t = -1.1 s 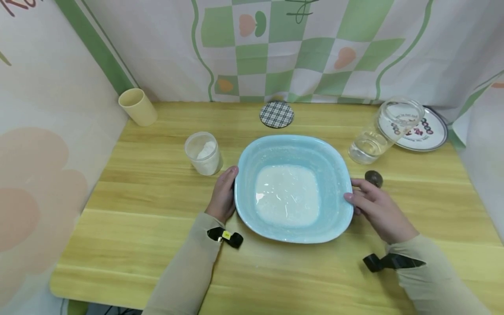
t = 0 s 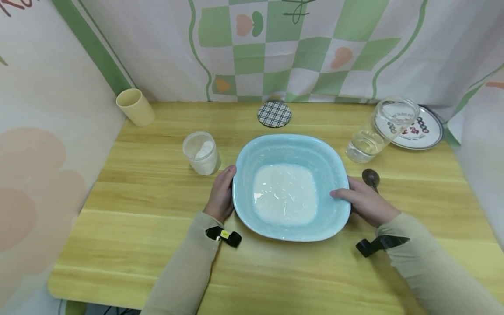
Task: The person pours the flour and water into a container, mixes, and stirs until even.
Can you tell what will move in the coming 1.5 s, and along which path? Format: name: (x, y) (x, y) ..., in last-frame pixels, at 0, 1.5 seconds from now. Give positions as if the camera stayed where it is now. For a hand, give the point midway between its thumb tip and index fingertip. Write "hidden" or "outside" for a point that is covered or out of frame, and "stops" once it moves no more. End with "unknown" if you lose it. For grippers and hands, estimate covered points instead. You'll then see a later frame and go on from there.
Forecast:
light blue plastic basin: (291, 187) (305, 196)
right hand: (340, 181) (358, 194)

